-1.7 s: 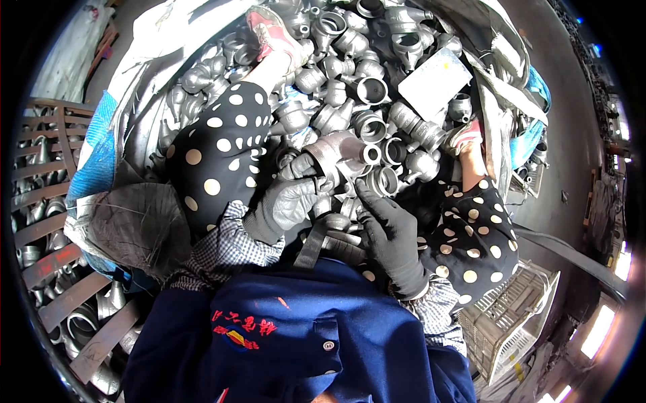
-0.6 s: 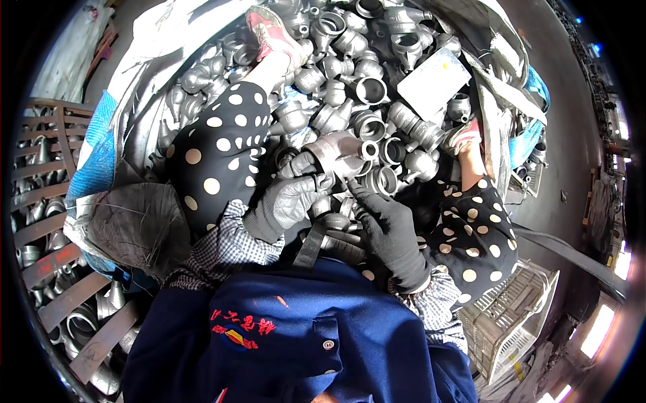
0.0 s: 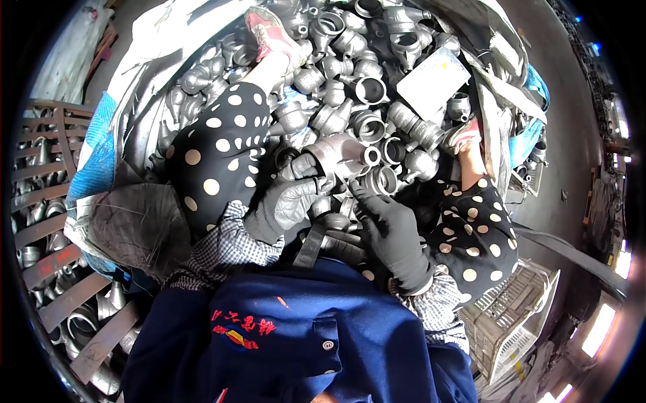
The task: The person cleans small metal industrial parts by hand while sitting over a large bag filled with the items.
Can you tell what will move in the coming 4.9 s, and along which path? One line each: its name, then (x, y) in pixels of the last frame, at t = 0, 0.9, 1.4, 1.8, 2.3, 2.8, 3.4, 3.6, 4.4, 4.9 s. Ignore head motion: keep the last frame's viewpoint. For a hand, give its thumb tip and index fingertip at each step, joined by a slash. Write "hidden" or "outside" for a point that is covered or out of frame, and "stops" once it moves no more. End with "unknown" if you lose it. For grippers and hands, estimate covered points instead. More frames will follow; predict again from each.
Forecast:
silver metal casting with narrow spout: (340, 157) (337, 156) (336, 154) (336, 156) (340, 162) (353, 190) (360, 203) (359, 206) (358, 206) (358, 178)
thin flat metal scraper blade: (344, 180) (346, 174) (343, 174) (345, 178) (391, 186) (419, 177) (424, 180) (422, 179) (423, 179) (447, 172)
left hand: (332, 183)/(347, 143) (324, 179)/(338, 144) (330, 177)/(347, 142) (325, 179)/(338, 148) (328, 180)/(342, 148) (340, 208)/(347, 176) (350, 216)/(371, 178) (351, 218)/(369, 188) (344, 233)/(347, 221) (319, 161)/(343, 171)
right hand: (370, 217)/(358, 187) (355, 206)/(349, 178) (360, 206)/(356, 184) (363, 205)/(356, 181) (376, 209)/(372, 183) (377, 194)/(383, 170) (385, 194)/(386, 175) (380, 192)/(386, 172) (386, 190)/(390, 176) (410, 177)/(407, 162)

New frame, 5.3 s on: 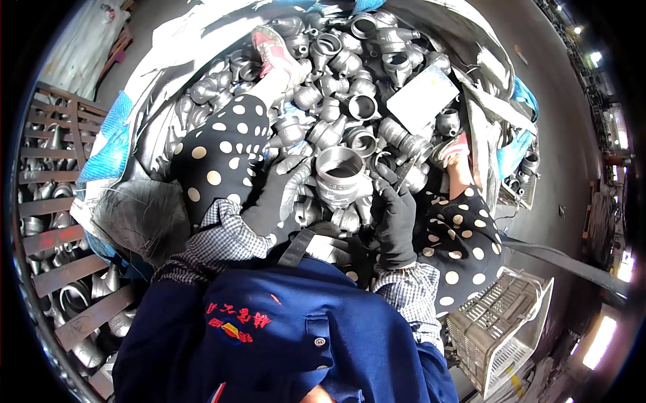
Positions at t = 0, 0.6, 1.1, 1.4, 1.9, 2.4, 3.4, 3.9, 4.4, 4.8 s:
silver metal casting with narrow spout: (340, 177) (347, 174) (343, 173) (345, 177) (336, 199) (316, 175) (316, 174) (311, 185) (312, 202) (313, 203)
thin flat metal scraper blade: (408, 171) (400, 175) (394, 177) (392, 177) (379, 175) (349, 187) (334, 191) (340, 193) (327, 191) (326, 185)
left hand: (307, 165)/(315, 160) (307, 156)/(318, 150) (309, 159)/(322, 149) (300, 159)/(317, 141) (318, 173)/(332, 157) (296, 151)/(308, 145) (299, 174)/(302, 154) (291, 159)/(310, 157) (310, 177)/(322, 185) (309, 172)/(312, 191)
right hand: (384, 181)/(379, 168) (384, 180)/(373, 179) (381, 180)/(364, 177) (377, 184)/(364, 184) (366, 180)/(350, 193) (359, 209)/(357, 188) (346, 211)/(341, 190) (378, 207)/(355, 183) (361, 211)/(333, 196) (365, 204)/(333, 185)

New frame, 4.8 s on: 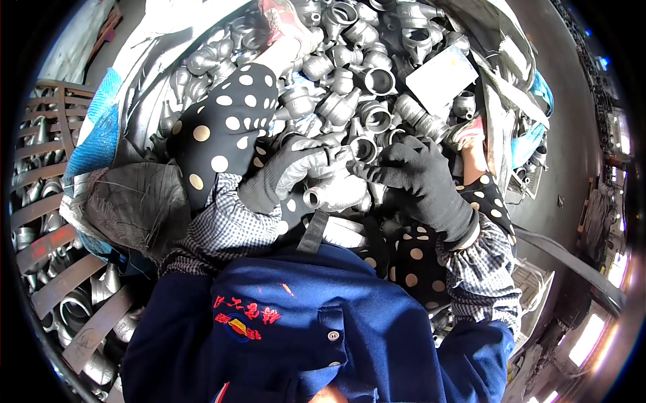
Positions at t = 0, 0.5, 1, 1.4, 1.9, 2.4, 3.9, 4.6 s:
silver metal casting with narrow spout: (335, 186) (335, 177) (334, 176) (334, 175) (334, 180) (336, 180) (335, 161) (335, 163)
thin flat metal scraper blade: (352, 168) (364, 166) (366, 173) (363, 175) (360, 176) (359, 163) (356, 189) (355, 187)
left hand: (331, 152)/(333, 173) (331, 148)/(317, 179) (325, 146)/(350, 150) (323, 145)/(344, 138) (328, 149)/(342, 151) (332, 147)/(352, 153) (319, 163)/(329, 129) (319, 158)/(325, 127)
right hand: (392, 190)/(362, 170) (393, 179)/(381, 166) (392, 195)/(378, 171) (389, 195)/(367, 173) (386, 192)/(370, 175) (394, 178)/(377, 164) (381, 205)/(373, 190) (378, 203)/(373, 189)

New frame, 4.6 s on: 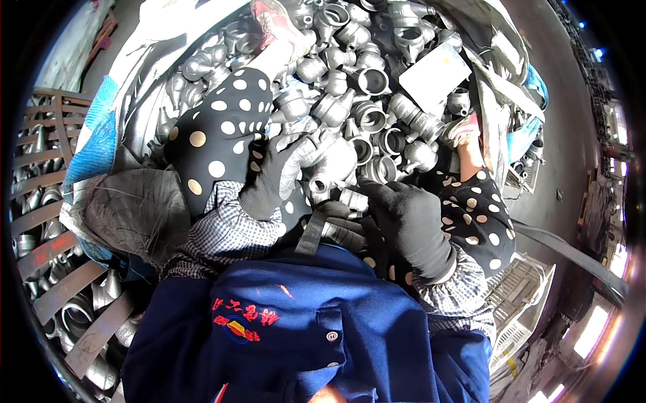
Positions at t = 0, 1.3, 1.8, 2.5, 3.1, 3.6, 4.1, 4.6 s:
silver metal casting with narrow spout: (330, 163) (331, 179) (331, 176) (329, 172) (332, 177) (330, 174) (329, 168) (328, 167)
thin flat metal scraper blade: (351, 186) (359, 170) (359, 172) (352, 174) (359, 174) (357, 174) (353, 181) (354, 184)
left hand: (314, 159)/(319, 128) (318, 148)/(337, 145) (322, 143)/(345, 136) (321, 142)/(337, 130) (323, 149)/(339, 141) (320, 147)/(333, 136) (322, 152)/(334, 130) (319, 150)/(331, 128)
right hand: (374, 202)/(369, 188) (379, 185)/(371, 166) (384, 188)/(365, 169) (386, 190)/(361, 172) (384, 192)/(367, 172) (385, 189)/(368, 173) (388, 194)/(368, 177) (371, 205)/(369, 183)

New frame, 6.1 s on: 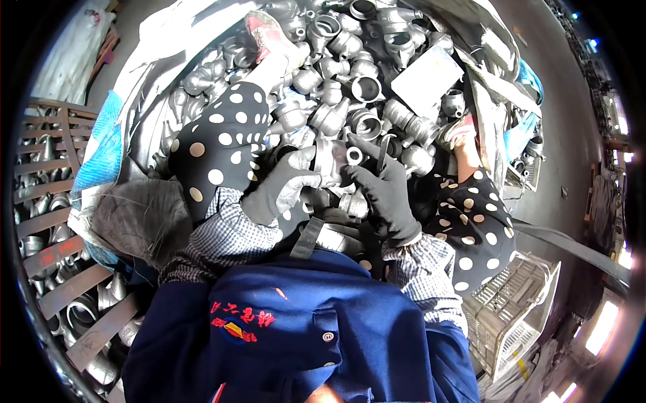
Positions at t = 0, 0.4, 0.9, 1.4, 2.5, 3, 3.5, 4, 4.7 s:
thin flat metal scraper blade: (383, 154) (398, 145) (399, 144) (384, 138) (328, 158) (395, 174) (387, 170) (384, 166) (382, 129)
left hand: (329, 180)/(338, 166) (336, 182)/(338, 166) (330, 179)/(329, 168) (333, 170)/(338, 156) (76, 81)/(81, 60) (306, 121)/(318, 95) (335, 131)/(337, 126) (314, 135)/(320, 137) (339, 146)/(345, 129)
right hand: (352, 171)/(354, 141) (365, 158)/(361, 135) (363, 157)/(357, 131) (354, 156)/(355, 128) (327, 199)/(317, 182) (422, 156)/(392, 133) (407, 147)/(376, 133) (408, 146)/(369, 134) (380, 155)/(357, 154)

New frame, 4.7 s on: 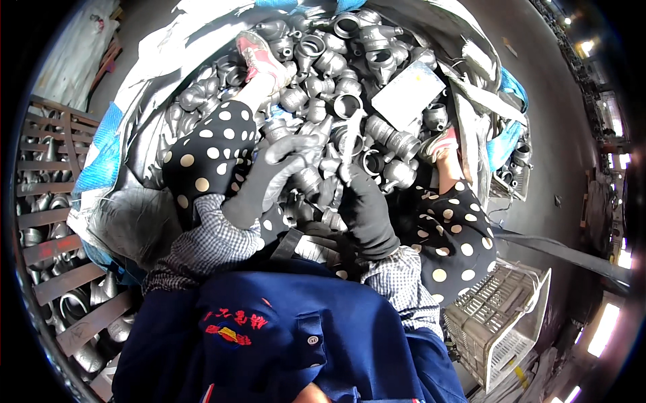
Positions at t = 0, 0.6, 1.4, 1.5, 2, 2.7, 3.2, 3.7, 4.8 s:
thin flat metal scraper blade: (350, 143) (312, 149) (315, 151) (317, 150) (314, 159) (313, 155) (308, 157) (300, 168) (361, 156)
left hand: (311, 161)/(317, 144) (308, 145)/(319, 138) (311, 161)/(319, 157) (315, 171)/(322, 168) (311, 175)/(316, 169) (312, 173)/(317, 169) (313, 177)/(322, 170) (304, 173)/(312, 168) (340, 129)/(347, 117)
right hand: (349, 168)/(328, 168) (332, 178)/(311, 180) (332, 182)/(319, 178) (333, 181)/(321, 177) (330, 185)/(316, 194) (329, 185)/(324, 193) (326, 188)/(319, 199) (321, 188)/(301, 201) (359, 176)/(347, 168)

